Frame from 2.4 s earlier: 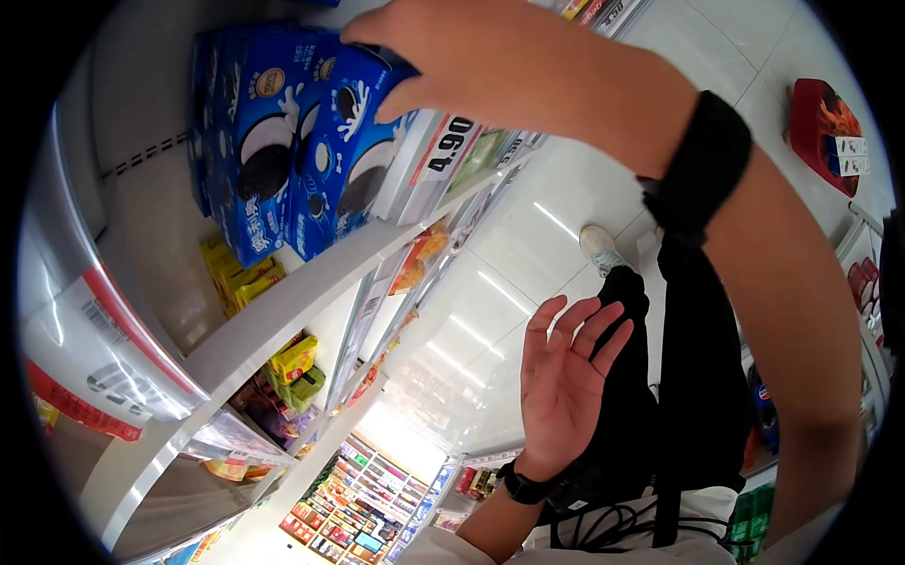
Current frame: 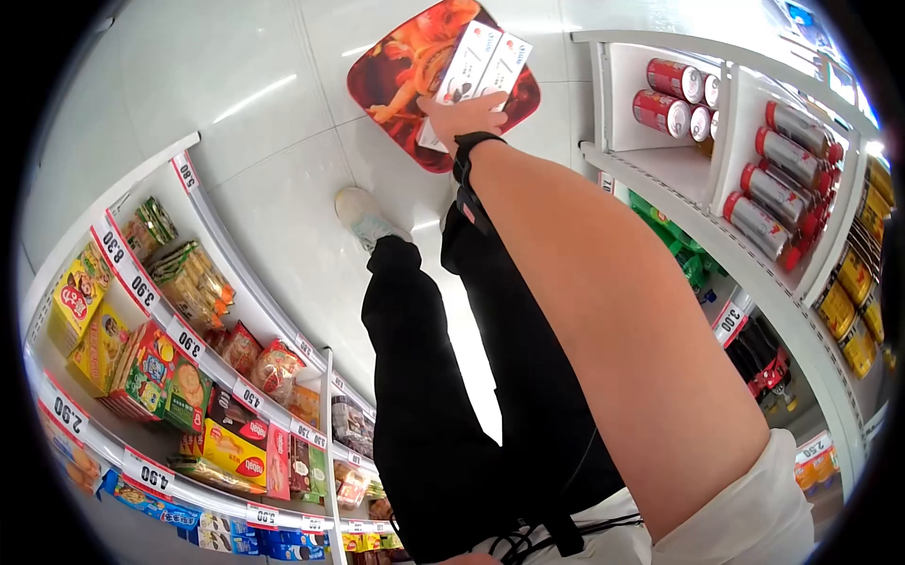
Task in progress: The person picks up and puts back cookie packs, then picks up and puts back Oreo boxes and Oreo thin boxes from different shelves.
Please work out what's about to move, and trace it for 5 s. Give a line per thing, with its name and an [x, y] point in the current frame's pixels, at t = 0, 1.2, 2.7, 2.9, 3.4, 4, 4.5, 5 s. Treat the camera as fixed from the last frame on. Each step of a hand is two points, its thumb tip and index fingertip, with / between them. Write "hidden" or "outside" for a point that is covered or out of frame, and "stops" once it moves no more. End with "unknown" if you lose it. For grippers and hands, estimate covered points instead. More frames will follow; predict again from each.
pair of blue-and-white Oreo Thins boxes: [477, 78] [337, 440] outside outside outside outside outside [251, 557]
left hand: outside [365, 407]/[349, 366] outside outside outside outside outside outside/[242, 542]
right hand: [422, 101]/[506, 99] [400, 432]/[378, 340] outside outside outside outside outside outside

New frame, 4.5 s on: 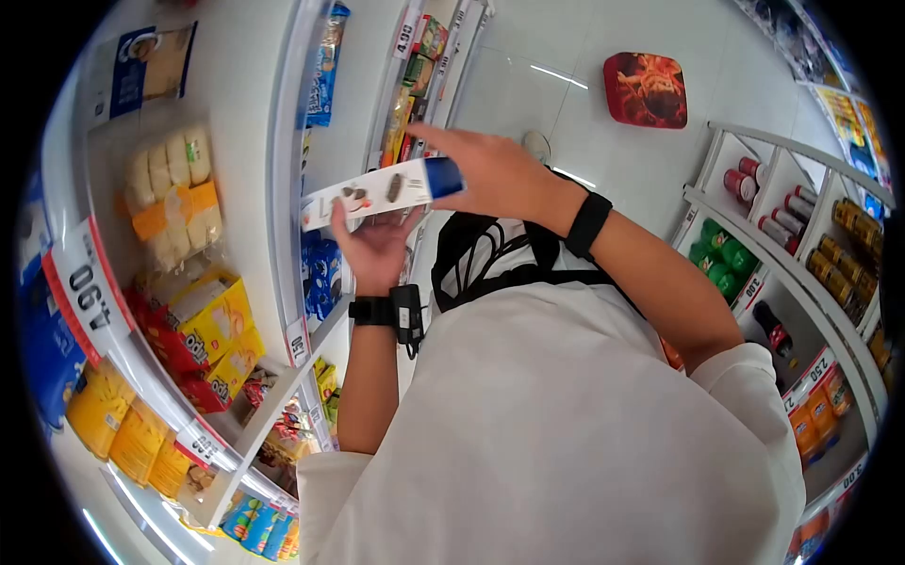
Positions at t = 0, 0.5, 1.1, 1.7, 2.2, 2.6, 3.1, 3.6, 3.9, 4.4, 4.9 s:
pair of blue-and-white Oreo Thins boxes: [379, 195] [328, 175] [316, 172] [313, 167] [313, 165] [312, 173] [312, 173] [312, 173] [312, 173] [312, 173] hidden
left hand: [336, 201]/[371, 181] [295, 202]/[314, 178] [292, 199]/[320, 183] [285, 201]/[314, 184] [282, 193]/[304, 176] [318, 198]/[325, 191] [363, 292]/[368, 281] [347, 377]/[349, 366] [342, 394]/[343, 383] [342, 353]/[339, 343] [336, 340]/[336, 334]
right hand: [446, 196]/[417, 140] [692, 116]/[685, 114] [695, 215]/[690, 214] [684, 212]/[679, 210] [682, 207]/[677, 205] [672, 189]/[668, 188] [609, 123]/[605, 121] [398, 264]/[396, 253] [328, 385]/[325, 375] [357, 313]/[357, 294] [320, 269]/[332, 259]

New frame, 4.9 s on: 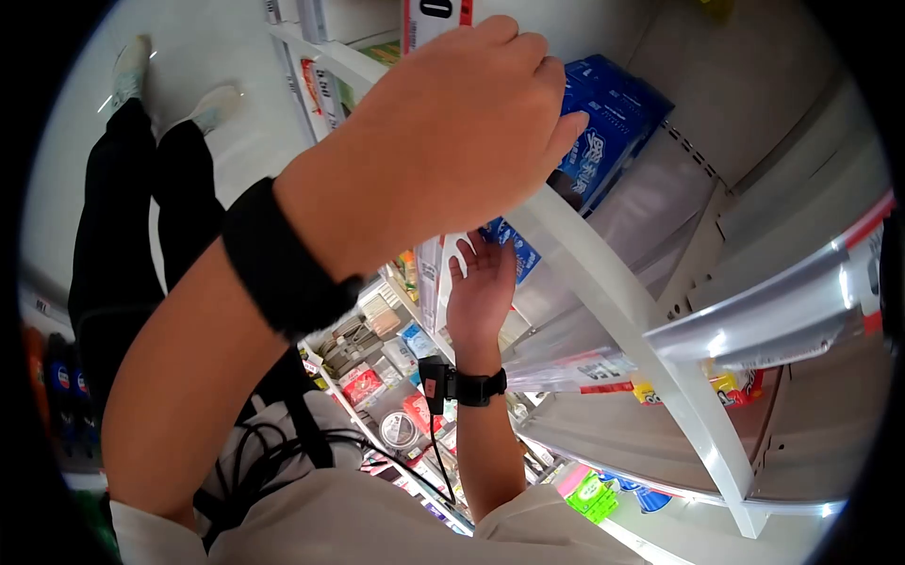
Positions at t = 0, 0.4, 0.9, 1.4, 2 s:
blue Oreo box: [520, 212] [522, 177] [593, 207] [650, 224] [646, 200]
left hand: [553, 123]/[539, 77] [523, 139]/[525, 99] [576, 209]/[609, 184] [618, 215]/[639, 204] [625, 181]/[668, 152]
right hand: [510, 244]/[486, 233] [506, 241]/[489, 221] [532, 287]/[516, 252] [574, 318]/[575, 284] [578, 269]/[574, 246]

